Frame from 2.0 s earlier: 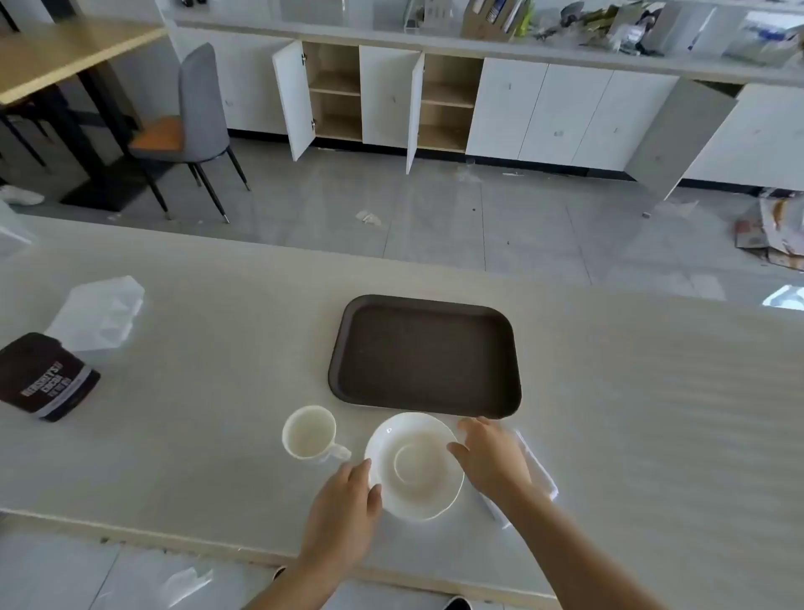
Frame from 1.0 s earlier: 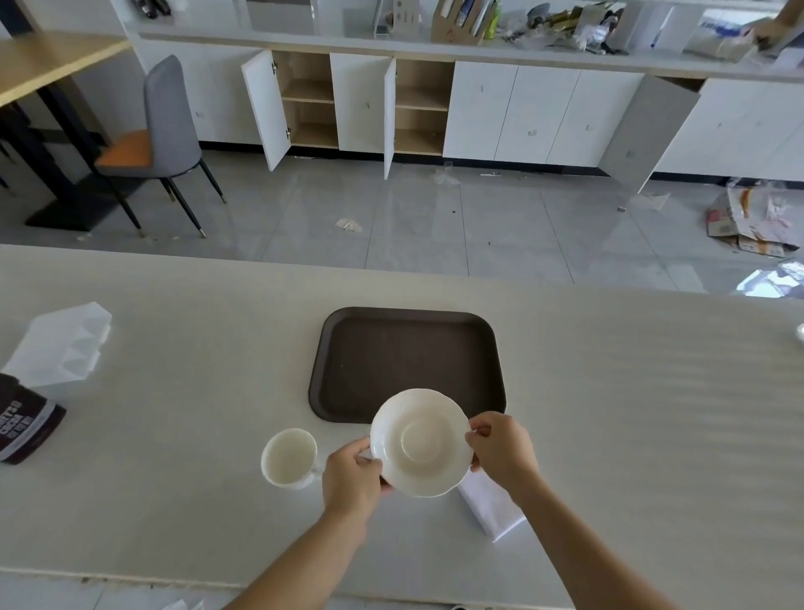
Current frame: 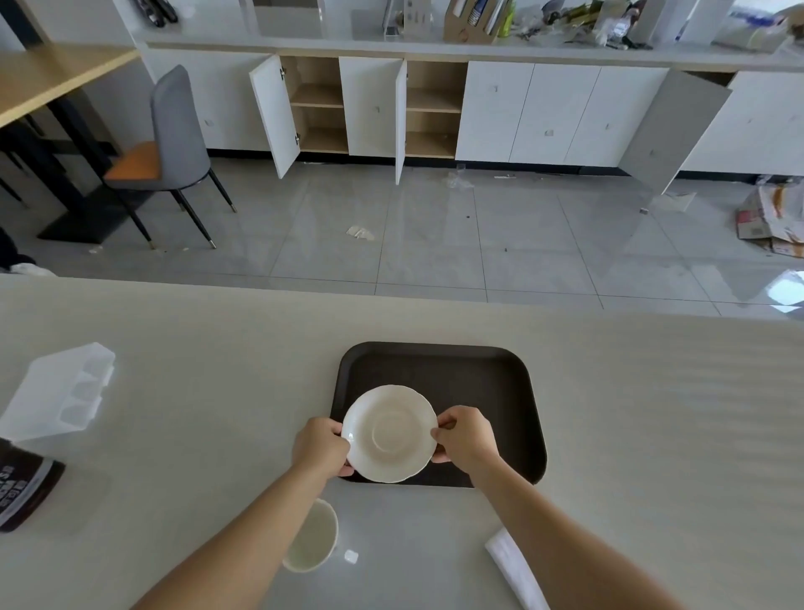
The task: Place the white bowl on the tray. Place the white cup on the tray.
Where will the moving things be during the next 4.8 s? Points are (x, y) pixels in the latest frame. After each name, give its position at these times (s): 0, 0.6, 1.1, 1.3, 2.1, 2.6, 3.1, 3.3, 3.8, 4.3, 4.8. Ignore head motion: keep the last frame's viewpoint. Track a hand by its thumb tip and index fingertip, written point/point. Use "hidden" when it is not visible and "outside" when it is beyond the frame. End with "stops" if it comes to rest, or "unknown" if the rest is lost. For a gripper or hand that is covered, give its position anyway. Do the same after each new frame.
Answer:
white cup: (313, 537) (313, 537) (313, 537) (313, 537) (309, 534) (384, 500) (468, 438) (461, 439) stops
folded white napkin: (515, 569) (515, 569) (515, 569) (515, 569) (515, 569) (515, 569) (515, 569) (515, 569) (515, 569) (515, 569) (533, 566)
left hand: (336, 450)/(357, 440) (332, 447)/(338, 445) (281, 449)/(290, 446) (259, 485)/(251, 458) (263, 492)/(252, 464) stops
right hand: (436, 430)/(433, 429) (430, 430)/(425, 429) (441, 437)/(436, 429) (421, 486)/(402, 480) (343, 555)/(341, 548) (424, 514)/(417, 509) (499, 453)/(492, 452) (491, 450)/(483, 449) (498, 451)/(499, 429) (539, 495)/(534, 481) (531, 546)/(565, 511)

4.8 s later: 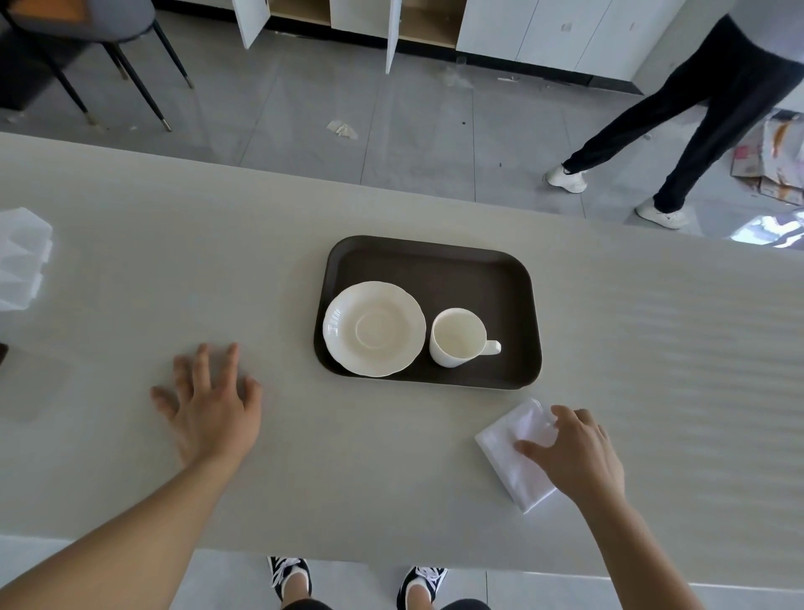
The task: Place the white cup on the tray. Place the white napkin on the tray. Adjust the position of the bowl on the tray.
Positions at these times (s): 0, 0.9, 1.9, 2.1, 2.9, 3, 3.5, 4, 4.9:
folded white napkin: (521, 455) (532, 435) (524, 326) (521, 331) (524, 334) (524, 333) (498, 346) stops
left hand: (246, 384)/(230, 355) (248, 384)/(230, 355) (247, 384)/(228, 356) (248, 385)/(229, 355) (249, 385)/(228, 355) (248, 384)/(228, 356) (288, 356)/(261, 328) (299, 358)/(272, 330) (298, 355)/(270, 329)
right hand: (518, 439)/(552, 410) (538, 416)/(551, 413) (537, 324)/(547, 325) (534, 336)/(545, 342) (545, 345)/(559, 324) (538, 346)/(551, 326) (509, 319)/(509, 308) (420, 282)/(421, 272) (408, 287)/(401, 291)

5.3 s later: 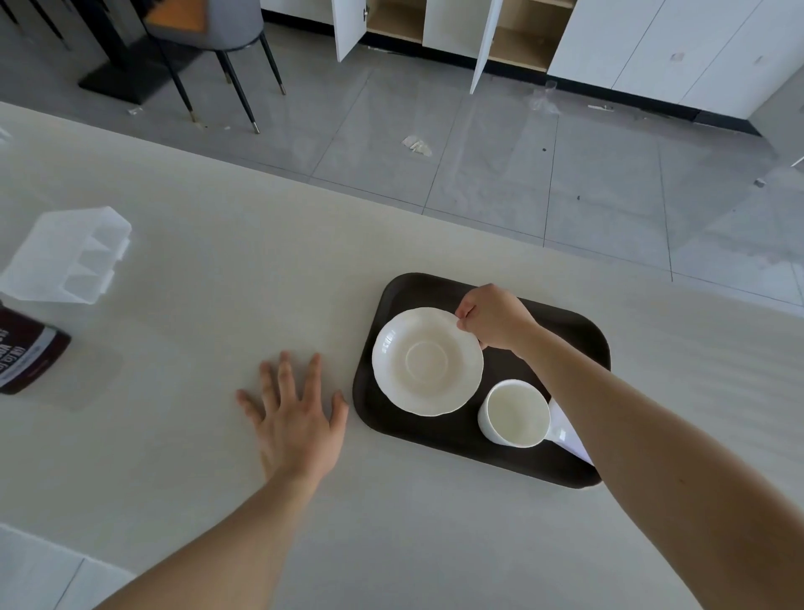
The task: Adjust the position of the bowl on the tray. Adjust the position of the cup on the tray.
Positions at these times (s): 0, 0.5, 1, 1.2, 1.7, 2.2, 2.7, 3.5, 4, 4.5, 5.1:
white bowl: (427, 361) (429, 341) (428, 326) (428, 323) (427, 321) (424, 315) stops
right hand: (467, 320)/(458, 322) (467, 303)/(458, 305) (471, 294)/(463, 297) (471, 294)/(464, 297) (474, 296)/(464, 297) (477, 297)/(465, 299) (480, 301)/(467, 300) (481, 301)/(478, 297) (565, 351)/(556, 343) (557, 437)/(551, 429) (553, 424)/(548, 426)

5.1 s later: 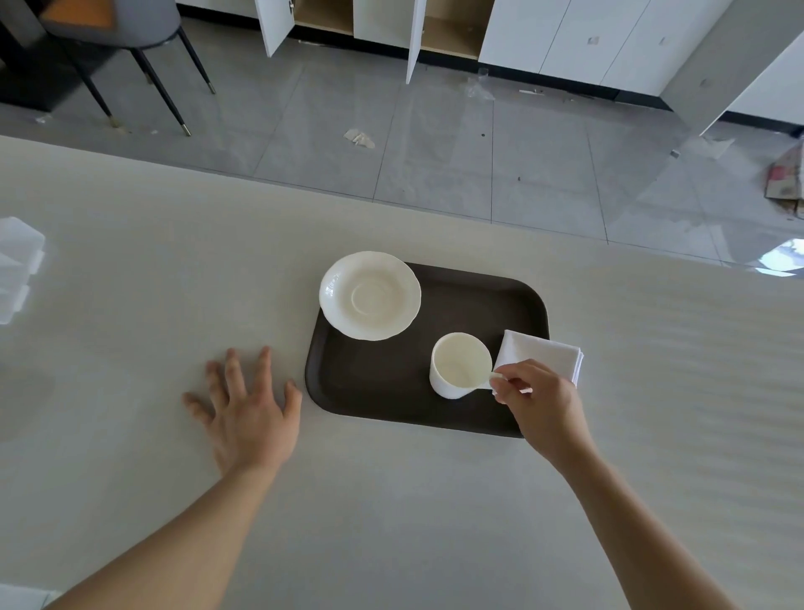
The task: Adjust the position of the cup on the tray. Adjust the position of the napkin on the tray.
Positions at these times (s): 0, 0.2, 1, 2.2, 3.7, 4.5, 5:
white cup: (460, 365) (462, 346) (455, 313) (455, 298) stops
right hand: (498, 382)/(493, 384) (493, 367)/(491, 373) (466, 338)/(470, 355) (450, 322)/(456, 341) (450, 330)/(452, 338) (572, 388)/(586, 391) (556, 368)/(548, 376)

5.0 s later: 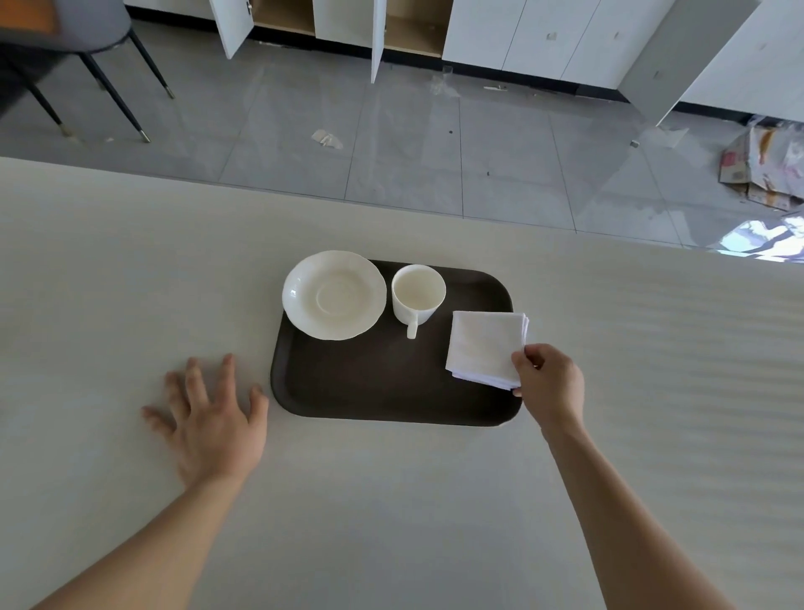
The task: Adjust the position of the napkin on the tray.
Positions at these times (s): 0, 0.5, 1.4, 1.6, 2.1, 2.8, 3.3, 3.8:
folded white napkin: (486, 348) (478, 335) (480, 327) (478, 321) (475, 316) (473, 313) stops
left hand: (255, 395)/(225, 365) (249, 395)/(224, 370) (433, 377)/(444, 374) (427, 374)/(443, 371) (447, 372)/(454, 352) (463, 376)/(457, 338) stops
right hand: (522, 356)/(514, 365) (512, 345)/(516, 337) (501, 362)/(510, 361) (502, 356)/(509, 356) (502, 348)/(510, 352) (487, 340)/(500, 305) (489, 325)/(493, 293) (499, 352)/(495, 331)

